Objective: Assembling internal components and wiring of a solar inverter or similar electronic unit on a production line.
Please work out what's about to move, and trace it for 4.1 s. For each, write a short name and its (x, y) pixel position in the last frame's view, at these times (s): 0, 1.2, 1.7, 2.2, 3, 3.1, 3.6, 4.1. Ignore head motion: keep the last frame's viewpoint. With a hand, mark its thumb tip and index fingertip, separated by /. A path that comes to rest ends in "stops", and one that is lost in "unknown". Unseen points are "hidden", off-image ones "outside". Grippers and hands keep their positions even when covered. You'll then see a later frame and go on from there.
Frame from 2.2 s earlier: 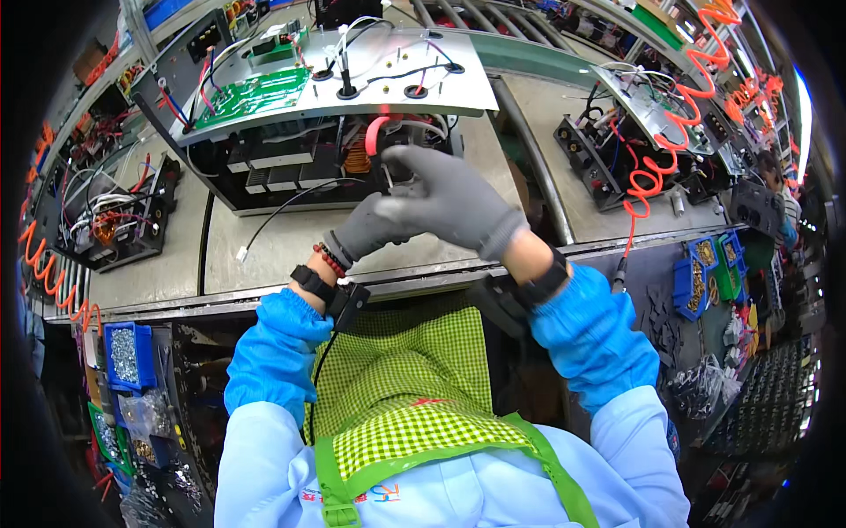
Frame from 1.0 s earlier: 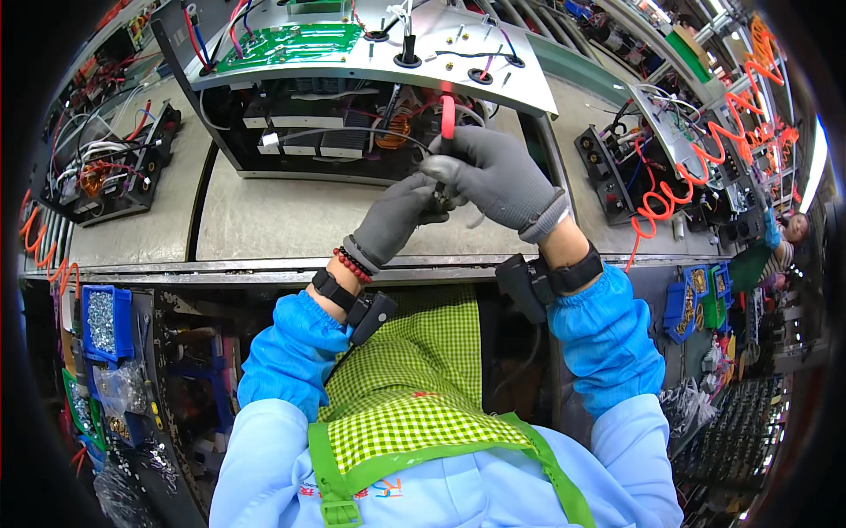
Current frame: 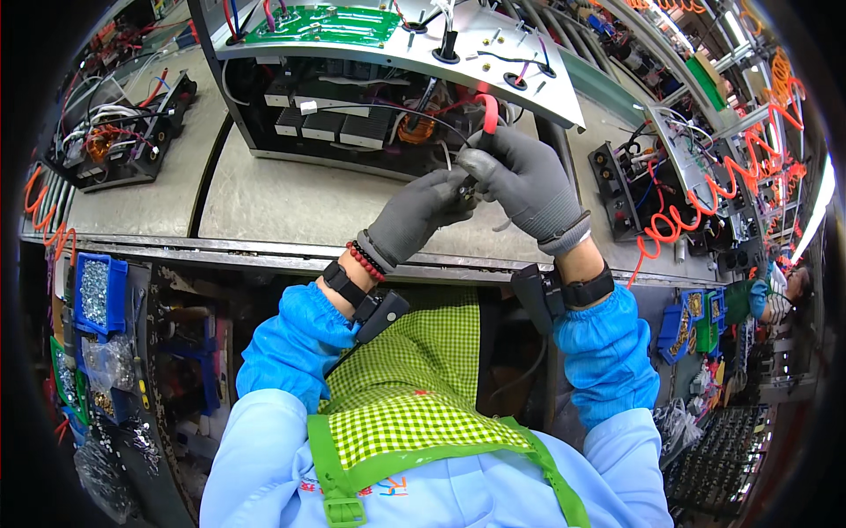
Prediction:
blue heat gun: (643, 467) (643, 467) (643, 467) (643, 467) (643, 467) (643, 467) (634, 476) (660, 491)
thick red cable with black sleeve: (490, 116) (476, 110) (455, 107) (456, 105) (460, 110) (476, 111) stops
left hand: (451, 186)/(471, 177) (491, 139)/(480, 124) (468, 127)/(471, 129) (479, 126)/(479, 126) (469, 137)/(473, 127) (451, 151)/(461, 124) (448, 202)/(448, 163) (440, 198)/(443, 183)
right hand: (467, 158)/(470, 157) (429, 192)/(445, 172) (409, 201)/(408, 163) (417, 183)/(432, 149) (426, 205)/(446, 147) (459, 237)/(493, 178) (601, 462)/(618, 478) (632, 471)/(630, 466)

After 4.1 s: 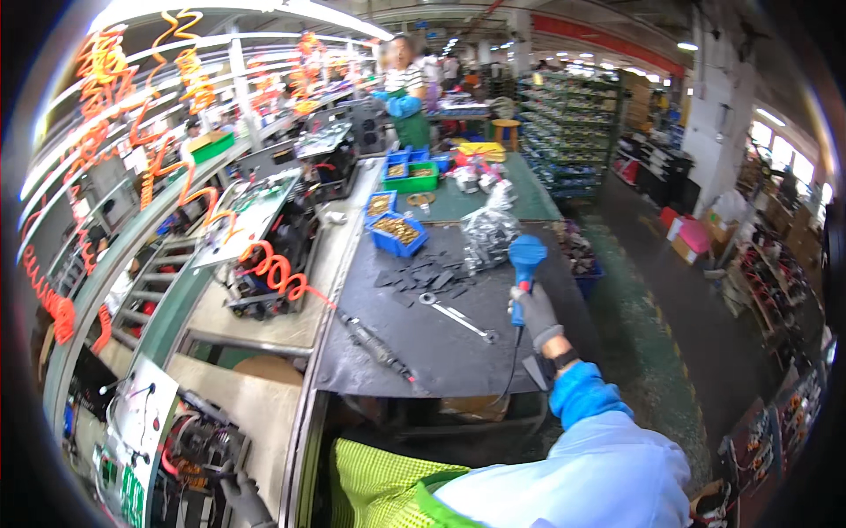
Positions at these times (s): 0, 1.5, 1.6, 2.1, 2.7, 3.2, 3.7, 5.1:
blue heat gun: (526, 261) (294, 474) (293, 471) (298, 468) (300, 468) (305, 466) (310, 462) (317, 458)
left hand: (241, 474)/(234, 467) (260, 507)/(251, 501) stops
right hand: (512, 290)/(513, 288) (364, 484)/(341, 485) (362, 485)/(340, 483) (361, 485)/(338, 481) (363, 485)/(331, 477) (363, 486)/(354, 487) (366, 484)/(348, 482) (368, 490)/(351, 488)

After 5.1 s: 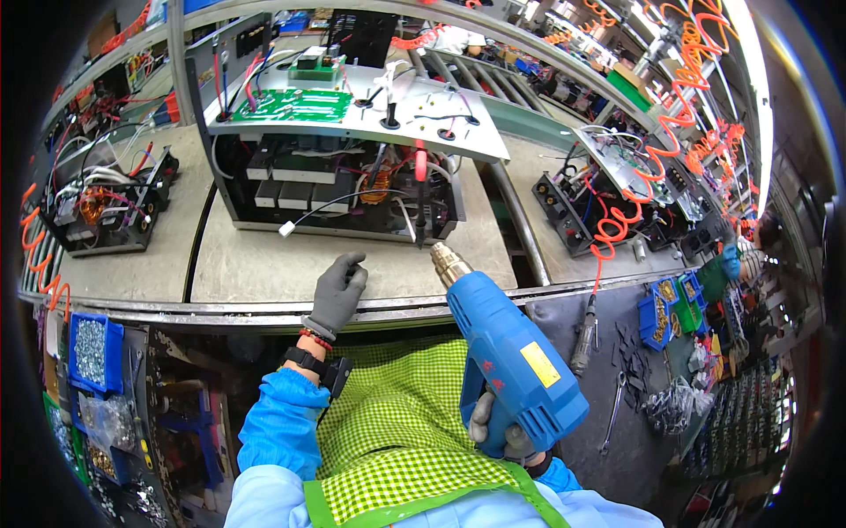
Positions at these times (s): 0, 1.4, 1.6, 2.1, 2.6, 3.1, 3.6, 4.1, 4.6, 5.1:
blue heat gun: (513, 356) (648, 459) (641, 456) stops
thick red cable with black sleeve: (420, 165) (420, 165) (420, 165) (400, 178) (446, 178) (455, 177) (440, 171) (421, 169) (404, 168) (388, 167)
thin black wire with white connector: (344, 197) (344, 197) (344, 197) (344, 197) (463, 238) (479, 233) (463, 220) (468, 221) (473, 222) (517, 180)
left hand: (360, 275)/(360, 259) (353, 75)/(393, 54) (395, 147)/(423, 127) (416, 172)/(432, 163) (429, 164)/(457, 130) (428, 166)/(444, 117) (419, 162)/(441, 112) (408, 157)/(438, 110) (416, 172)/(438, 133) (368, 205)/(369, 200)
right hand: (512, 430)/(485, 402) (635, 442)/(642, 451) (587, 348)/(604, 331) (430, 218)/(396, 228) (478, 180)/(473, 191) (464, 192)/(455, 185) (453, 172)/(445, 165) (443, 163)/(432, 162) (459, 222)/(460, 200) (529, 178)/(523, 164)

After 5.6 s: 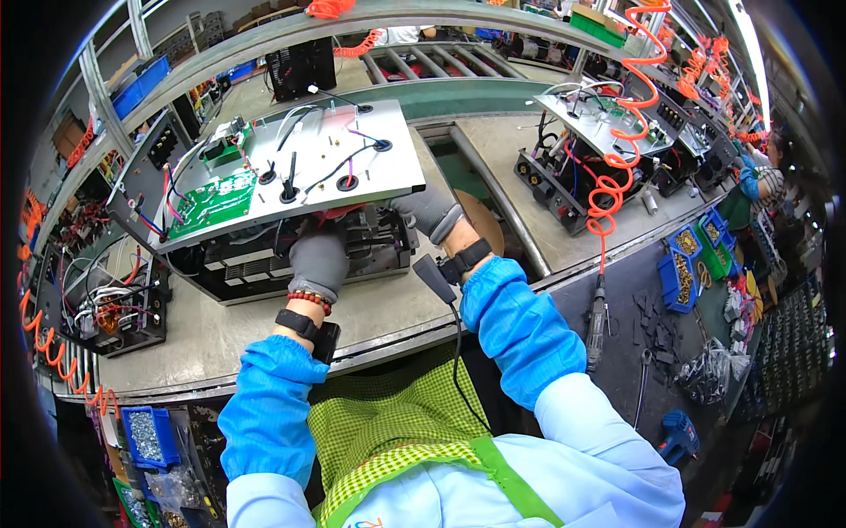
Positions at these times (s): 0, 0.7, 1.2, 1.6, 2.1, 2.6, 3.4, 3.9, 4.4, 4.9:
inverter chassis with silver plate and green circuit board: (288, 195) (288, 195) (288, 195) (288, 195) (288, 204) (295, 210) (285, 208) (292, 209) (354, 211) (349, 201)
left hand: (337, 243)/(335, 235) (328, 176)/(326, 164) (323, 191)/(329, 174) (296, 153)/(300, 152) (285, 305)/(291, 312) (294, 290)/(302, 294) (237, 353)/(233, 343) (300, 346)/(293, 333) (241, 305)/(245, 295) (260, 300)/(255, 289)
right hand: (382, 205)/(379, 194) (365, 210)/(367, 198) (348, 215)/(357, 212) (405, 197)/(406, 185) (413, 188)/(414, 186) (412, 189)/(413, 181) (402, 178)/(410, 169) (397, 147)/(399, 132) (447, 294)/(449, 277) (452, 244)/(455, 236)

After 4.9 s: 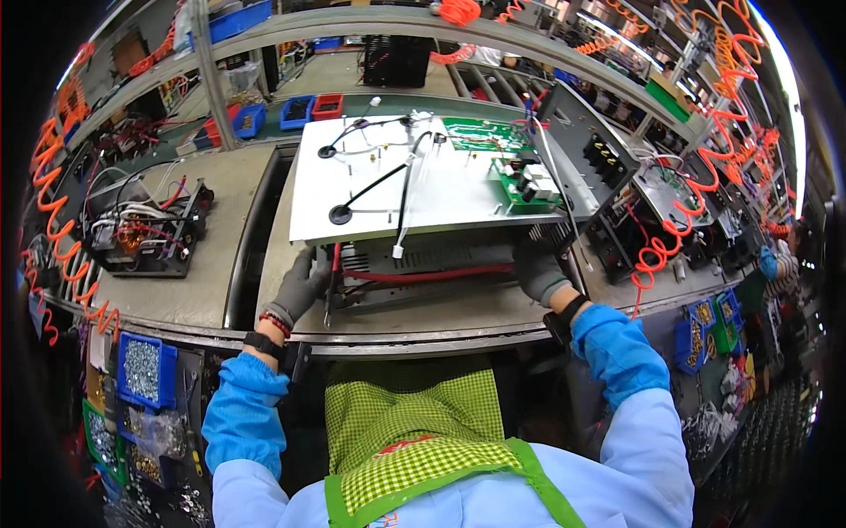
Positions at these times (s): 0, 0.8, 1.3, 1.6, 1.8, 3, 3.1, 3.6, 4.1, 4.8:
inverter chassis with silver plate and green circuit board: (436, 198) (471, 197) stops
thick red cable with black sleeve: (336, 259) (336, 259) (336, 259) (336, 259) (336, 259) (397, 246) (407, 247) (397, 249) (399, 251) (410, 255)
long black cable: (558, 172) (558, 172) (578, 218) (587, 164) (604, 192) stops
left hand: (323, 266)/(316, 254) (478, 224)/(498, 185) (558, 189)/(555, 180) (507, 71)/(501, 67) (444, 113)/(446, 78) (394, 247)/(416, 245) (412, 249)/(428, 246) (412, 265)/(414, 265) (409, 271)/(408, 268) (410, 275)/(403, 268)
right hand: (516, 264)/(520, 257) (540, 275)/(534, 260) (541, 221)/(533, 213) (536, 272)/(553, 251) (478, 309)/(481, 284) (456, 273)/(448, 272) (471, 270)/(461, 272) (422, 279)/(421, 277) (412, 309)/(418, 285) (412, 306)/(418, 288)

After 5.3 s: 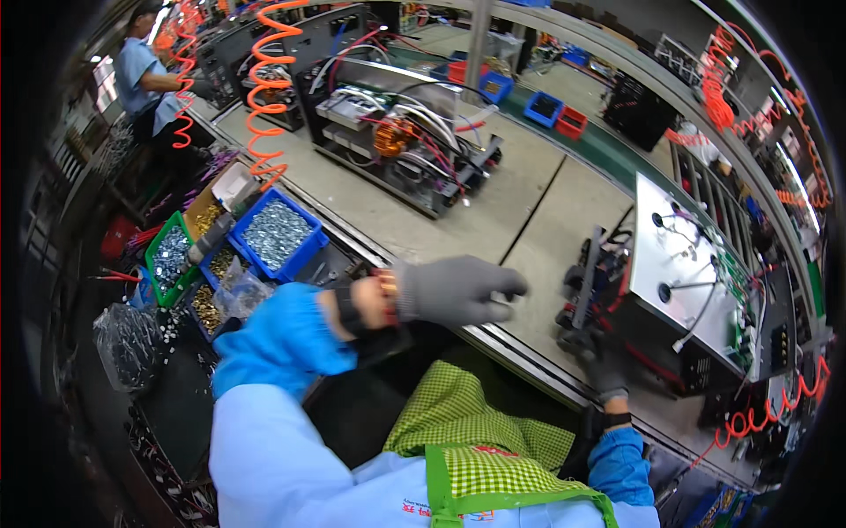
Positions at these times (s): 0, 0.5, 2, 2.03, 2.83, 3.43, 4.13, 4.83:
thick red cable with black sleeve: (621, 288) (644, 287) (653, 301) (653, 302) (616, 289) (616, 289) (616, 289) (599, 294)
left hand: (498, 310)/(513, 286) (195, 214)/(194, 209) (206, 235)/(206, 227) (207, 235)/(206, 227) (202, 167)/(200, 169) (532, 360)/(522, 364) (567, 343)/(569, 329) (601, 306)/(590, 307)
right hand: (579, 355)/(589, 333) (597, 363)/(604, 347) (614, 370)/(623, 353) (614, 369)/(622, 353) (617, 352)/(627, 336) (531, 367)/(535, 340) (599, 374)/(605, 361) (570, 321)/(569, 319)

